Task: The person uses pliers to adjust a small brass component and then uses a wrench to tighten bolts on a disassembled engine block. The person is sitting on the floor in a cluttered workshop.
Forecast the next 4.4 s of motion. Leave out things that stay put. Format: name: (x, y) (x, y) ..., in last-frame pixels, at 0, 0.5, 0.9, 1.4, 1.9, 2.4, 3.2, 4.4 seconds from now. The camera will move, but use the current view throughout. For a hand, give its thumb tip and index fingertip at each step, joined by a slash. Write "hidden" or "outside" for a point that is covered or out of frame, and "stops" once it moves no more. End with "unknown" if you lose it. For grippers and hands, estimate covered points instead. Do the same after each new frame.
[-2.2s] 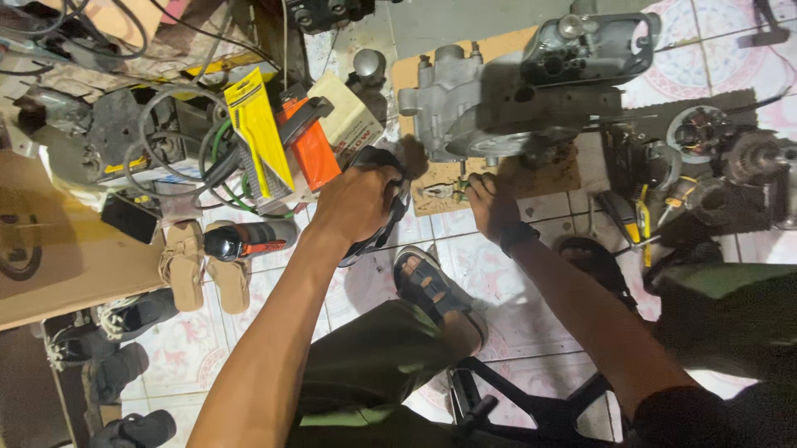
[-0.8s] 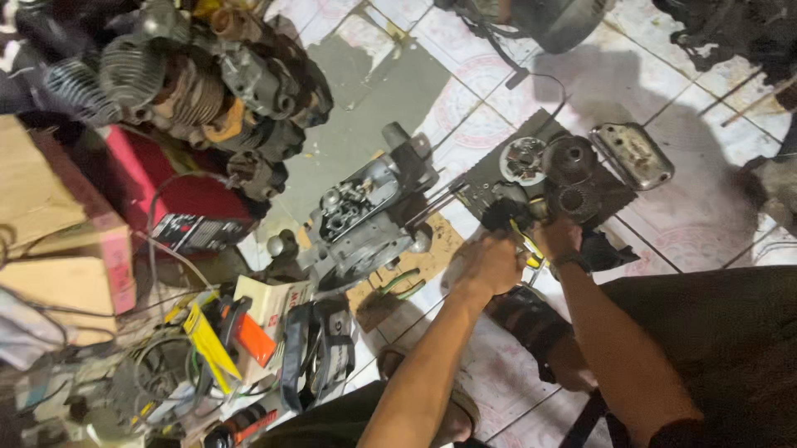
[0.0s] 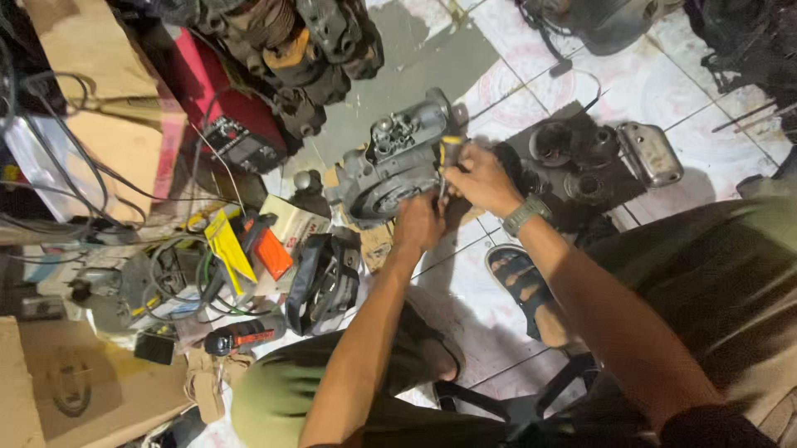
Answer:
stubby yellow and black screwdriver: (446, 159) (471, 218) (477, 216) (482, 208) (487, 207) (480, 210) (482, 199) (473, 198)
left hand: (443, 207)/(440, 199) (462, 252)/(458, 253) (468, 244)/(463, 248) (473, 237)/(471, 239) (475, 222)/(473, 231) (471, 234)/(471, 241) (498, 230)/(493, 232) (366, 116)/(364, 104)
right hand: (444, 172)/(454, 167) (534, 205)/(537, 207) (593, 223)/(597, 226) (539, 209)/(549, 209) (540, 217)/(552, 214) (532, 218)/(529, 216) (529, 206)/(538, 198) (352, 77)/(358, 82)

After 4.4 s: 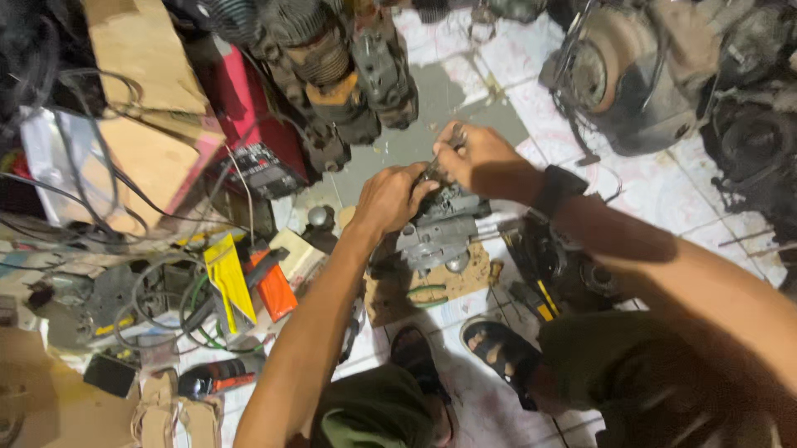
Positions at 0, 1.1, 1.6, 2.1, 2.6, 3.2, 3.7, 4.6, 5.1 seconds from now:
metal socket wrench: (443, 153) (463, 167) (457, 170) (450, 163) (452, 168) (453, 167) (455, 168) (459, 183) (459, 193)
left hand: (433, 186)/(429, 172) (443, 193)/(441, 181) stops
right hand: (435, 151)/(436, 155) (468, 155)/(471, 162) (467, 178)/(470, 170) (446, 154)/(461, 164) (452, 161)/(461, 170) (452, 158)/(456, 163) (458, 156)/(462, 162) (467, 185)/(467, 187) (466, 201)/(464, 198)

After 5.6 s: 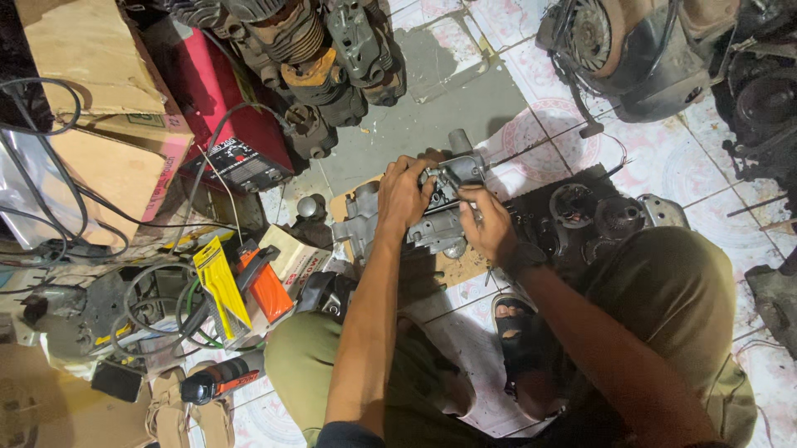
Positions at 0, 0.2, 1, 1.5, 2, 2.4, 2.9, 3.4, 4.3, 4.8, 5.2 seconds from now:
metal socket wrench: (453, 188) (459, 172) (447, 157) (451, 168) (454, 190) (458, 173) (443, 159) (449, 174) (456, 161) (445, 160) (449, 182)
right hand: (463, 203)/(459, 195) (473, 178)/(475, 177) (448, 149)/(461, 163) (458, 181)/(461, 179) (458, 208)/(456, 201) (465, 179)/(462, 177) (437, 147)/(455, 155) (452, 183)/(451, 179) (468, 155)/(471, 162) (441, 139)/(453, 155) (454, 197)/(453, 191)

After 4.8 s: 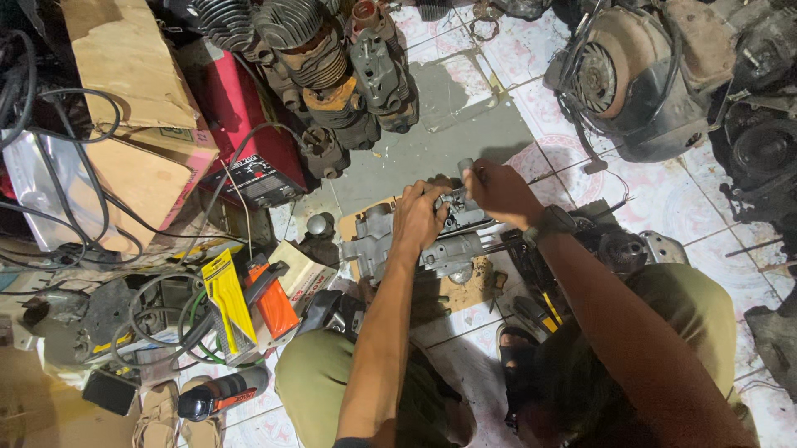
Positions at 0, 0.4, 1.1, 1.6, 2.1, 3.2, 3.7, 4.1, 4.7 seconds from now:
metal socket wrench: (461, 188) (462, 209) (469, 201) (460, 183) (460, 193) (468, 195) (462, 186) (463, 211) (469, 202)
right hand: (460, 169)/(469, 184) (468, 224)/(467, 218) (477, 212)/(475, 204) (466, 173)/(471, 179) (475, 205)/(481, 217) (481, 202)/(480, 201) (470, 181)/(475, 173) (475, 235)/(472, 230) (485, 213)/(483, 206)

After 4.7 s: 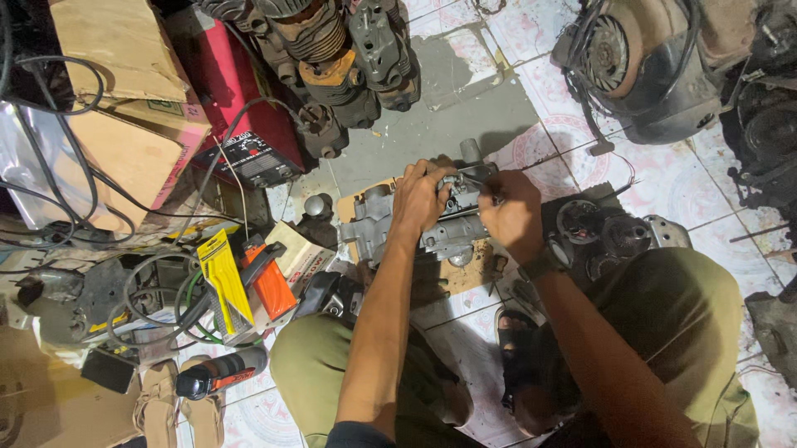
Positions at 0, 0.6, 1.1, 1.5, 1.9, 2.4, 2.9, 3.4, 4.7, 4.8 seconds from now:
metal socket wrench: (472, 183) (466, 166) (466, 190) (473, 186) (468, 171) (466, 175) (467, 190) (471, 171) (466, 189) (468, 187)
right hand: (487, 194)/(486, 187) (478, 161)/(484, 157) (475, 206)/(473, 201) (486, 216)/(482, 209) (483, 165)/(481, 165) (475, 179)/(478, 172) (479, 212)/(479, 204) (489, 174)/(491, 165) (479, 210)/(478, 205) (482, 213)/(479, 205)

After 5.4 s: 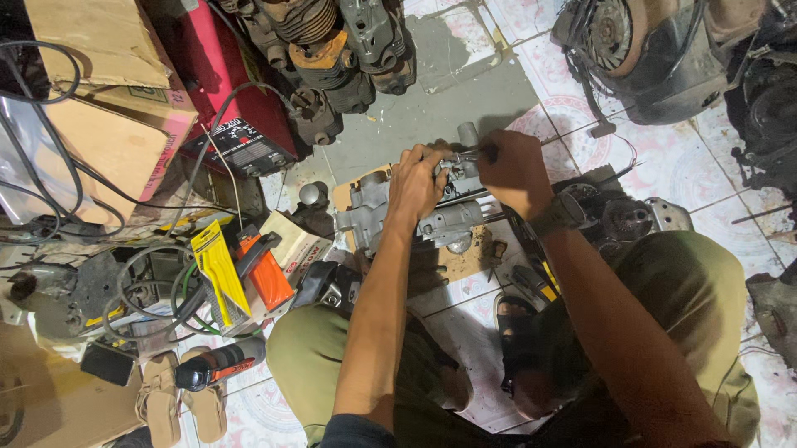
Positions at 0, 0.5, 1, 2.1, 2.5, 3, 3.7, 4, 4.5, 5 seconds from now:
metal socket wrench: (466, 154) (461, 151) (460, 158) (465, 154) (460, 152) (466, 172) (464, 155) (460, 154) (464, 176) (468, 159)
right hand: (481, 153)/(482, 153) (478, 139)/(478, 130) (472, 165)/(475, 159) (479, 146)/(480, 138) (468, 148)/(475, 143) (484, 187)/(485, 186) (473, 153)/(474, 153) (472, 144)/(475, 140) (479, 195)/(479, 190) (479, 166)/(478, 161)

